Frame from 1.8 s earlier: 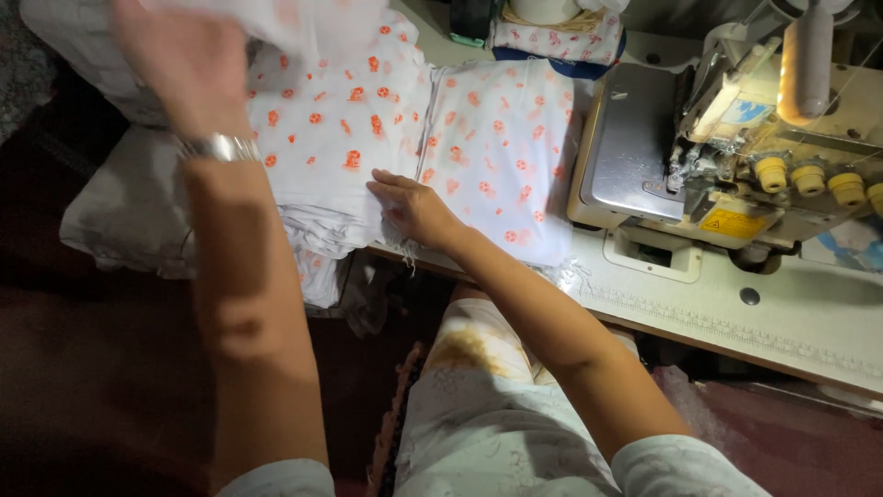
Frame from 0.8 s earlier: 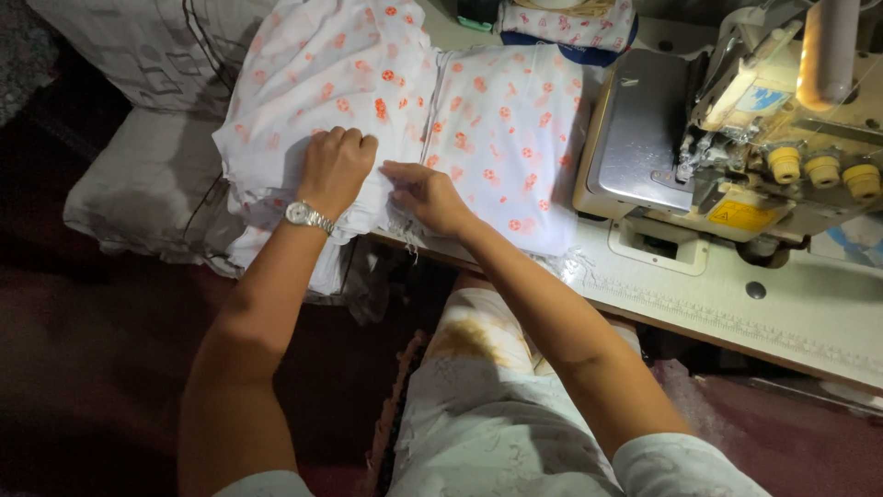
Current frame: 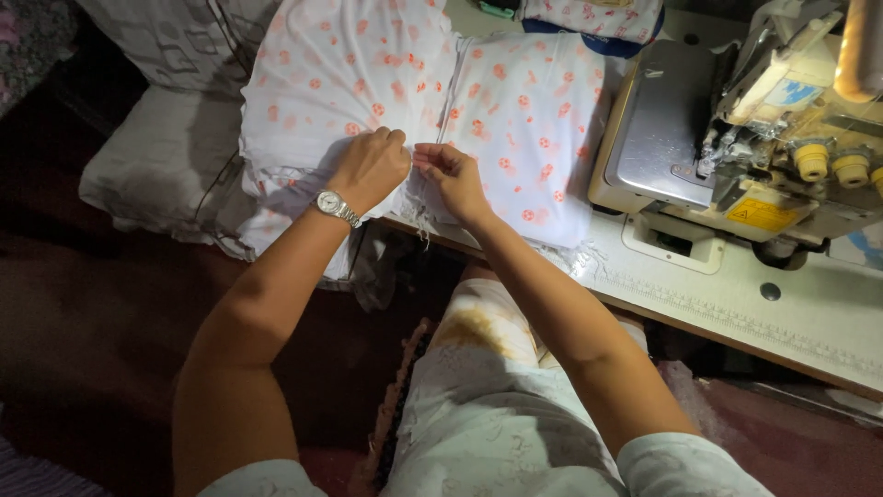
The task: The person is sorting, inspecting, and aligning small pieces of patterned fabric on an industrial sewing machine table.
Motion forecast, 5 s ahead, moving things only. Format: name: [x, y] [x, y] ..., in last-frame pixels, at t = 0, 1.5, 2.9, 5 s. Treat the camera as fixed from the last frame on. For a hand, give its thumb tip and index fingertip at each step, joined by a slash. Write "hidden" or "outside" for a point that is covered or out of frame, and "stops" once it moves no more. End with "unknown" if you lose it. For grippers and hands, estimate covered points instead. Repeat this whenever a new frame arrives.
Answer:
white fabric piece with orange print: [348, 90] [352, 79] [350, 73] [520, 156]
left hand: [392, 153]/[389, 167] [369, 117]/[367, 98] [385, 110]/[377, 84] outside
right hand: [421, 167]/[415, 147] [394, 128]/[396, 121] [389, 99]/[381, 96] [599, 191]/[574, 181]

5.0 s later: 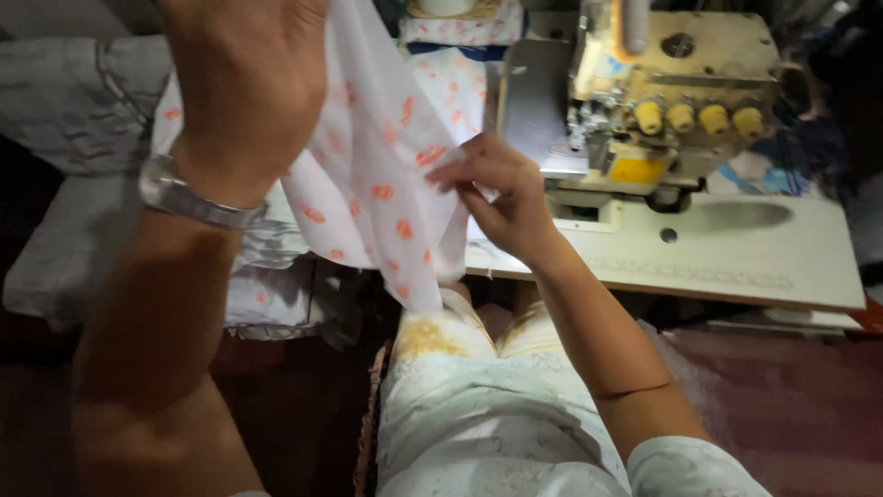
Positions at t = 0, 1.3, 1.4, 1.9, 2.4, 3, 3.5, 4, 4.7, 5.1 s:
white fabric piece with orange print: [375, 166] [514, 173] [523, 181] [514, 210] [538, 201] [517, 202] [467, 171] [550, 188] [519, 195] [512, 190]
left hand: outside/[302, 23] [584, 14]/[583, 12] [603, 32]/[600, 32] [572, 51]/[592, 66] [520, 86]/[549, 93] [596, 46]/[608, 44] unknown
right hand: [465, 181]/[434, 177] [545, 230]/[547, 210] [544, 227]/[542, 207] [528, 255]/[535, 247] [596, 220]/[571, 231] [569, 229]/[580, 245] [590, 251]/[587, 252] [600, 256]/[601, 250] [529, 237]/[545, 232] [549, 239]/[549, 236]

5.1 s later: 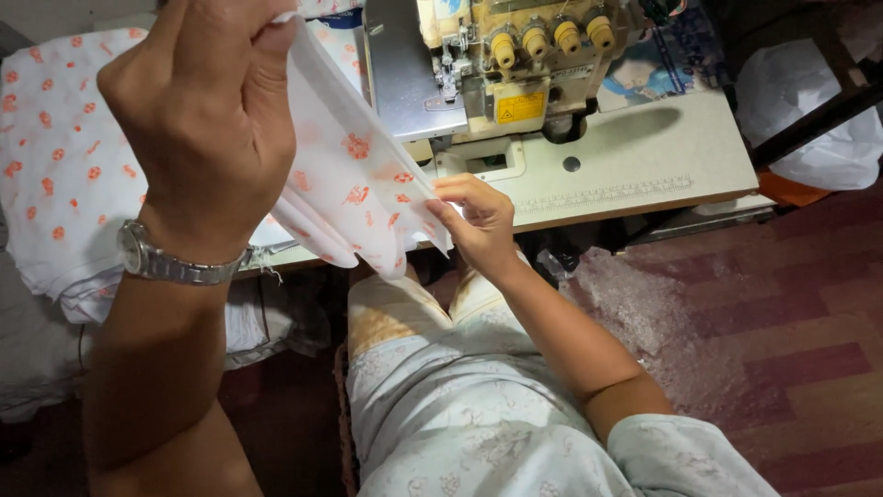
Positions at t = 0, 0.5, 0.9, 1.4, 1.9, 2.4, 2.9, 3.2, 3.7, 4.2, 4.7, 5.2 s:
white fabric piece with orange print: [348, 168] [347, 178] [370, 213] [343, 187] [411, 182] [411, 184] [412, 180] [412, 180] [415, 180] [420, 187] [414, 178] [410, 174]
left hand: [273, 18]/outside [255, 36]/[265, 25] [221, 118]/[234, 115] [203, 103]/[220, 93] [439, 76]/[441, 85] [439, 78]/[433, 82] [437, 77]/[433, 81] [437, 76]/[433, 79] [438, 76]/[434, 80] [445, 94]/[436, 92] [434, 126]/[441, 106] [442, 134]/[454, 108]
right hand: [430, 204]/[429, 201] [450, 200]/[458, 202] [486, 193]/[486, 195] [465, 261]/[465, 257] [467, 205]/[481, 178] [452, 166]/[460, 166] [452, 163]/[459, 158] [454, 163]/[460, 162] [462, 163]/[471, 164] [459, 183]/[474, 179] [464, 189]/[478, 184] [473, 178]/[486, 174]

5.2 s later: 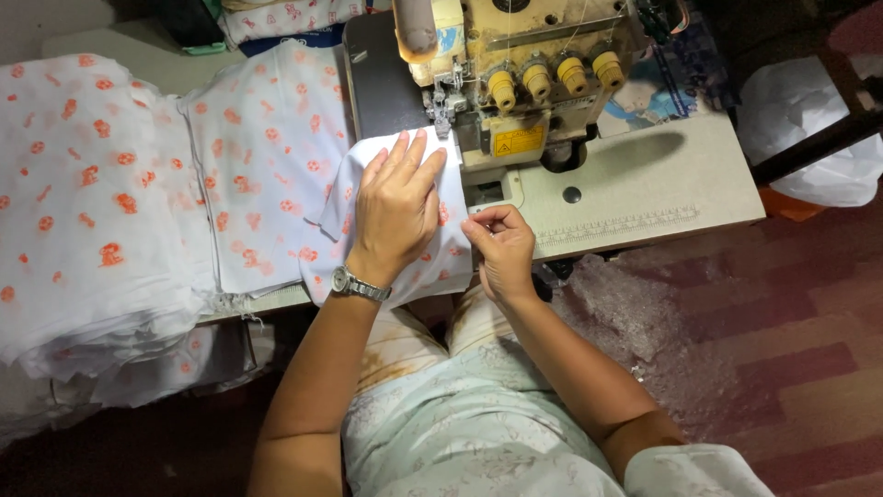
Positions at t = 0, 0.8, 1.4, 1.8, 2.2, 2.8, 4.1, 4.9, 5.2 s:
left hand: [430, 181]/[443, 153] [396, 216]/[413, 193] [462, 368]/[456, 340] [447, 346]/[452, 347] [390, 317]/[394, 310] [378, 269]/[368, 266] [367, 258]/[366, 252] [372, 259]/[373, 255] [386, 231]/[386, 230]
right hand: [464, 220]/[478, 215] [449, 256]/[442, 248] [456, 311]/[444, 307] [467, 295]/[439, 305] [460, 299]/[454, 286] [462, 288]/[457, 287] [461, 287]/[455, 285] [472, 281]/[471, 273] [469, 282]/[473, 277]

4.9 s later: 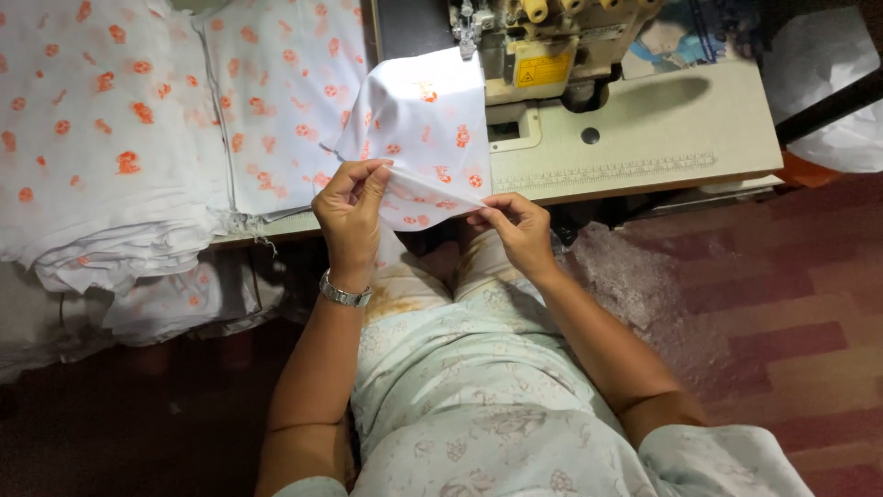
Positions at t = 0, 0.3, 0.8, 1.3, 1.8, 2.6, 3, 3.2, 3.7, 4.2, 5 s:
white fabric piece with orange print: [414, 145] [414, 145] [420, 140] [430, 134] [433, 130] [433, 130] [430, 126] [428, 116] [424, 95] [422, 69] [414, 48]
left hand: [386, 165]/[387, 163] [402, 135]/[402, 135] [411, 93]/[407, 99] [431, 85]/[428, 84] [430, 83]/[428, 81] [430, 80]/[429, 75] [428, 77]/[426, 72] [424, 65]/[421, 60] [421, 42]/[407, 47] [411, 48]/[411, 24] [407, 47]/[402, 19]
right hand: [482, 208]/[481, 201] [479, 209]/[483, 204] [465, 215]/[469, 209] [478, 209]/[480, 203] [482, 206]/[484, 202] [481, 211]/[482, 206] [481, 205]/[481, 203] [479, 194]/[481, 191] [474, 166]/[477, 162] [473, 142]/[476, 138] [472, 95]/[475, 90]

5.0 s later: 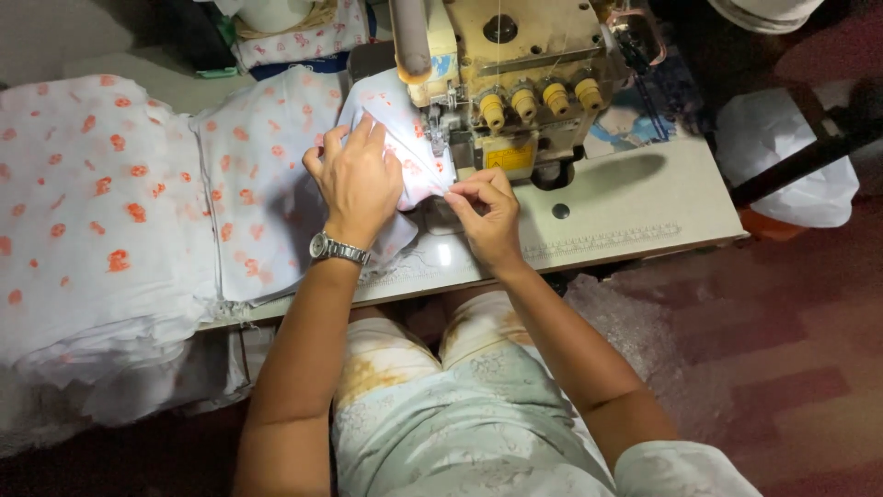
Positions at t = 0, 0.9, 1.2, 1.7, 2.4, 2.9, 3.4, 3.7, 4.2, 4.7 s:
white fabric piece with orange print: [393, 155] [383, 138] [383, 138] [377, 138] [363, 201] [428, 246] [439, 233] [403, 265] [402, 305] [368, 319]
left hand: [387, 152]/[382, 129] [374, 126]/[365, 120] [370, 119]/[362, 112] [364, 109]/[358, 118] [320, 166]/[311, 160] [409, 258]/[394, 248] [399, 256]/[398, 248] [345, 236]/[352, 231] [355, 270]/[404, 246] [241, 288]/[245, 260]
right hand: [447, 193]/[450, 189] [447, 185]/[446, 163] [454, 225]/[451, 209] [446, 237]/[442, 230] [435, 225]/[436, 197] [458, 185]/[455, 189] [475, 174]/[470, 165] [454, 292]/[452, 284] [399, 271]/[403, 225] [499, 226]/[503, 216]

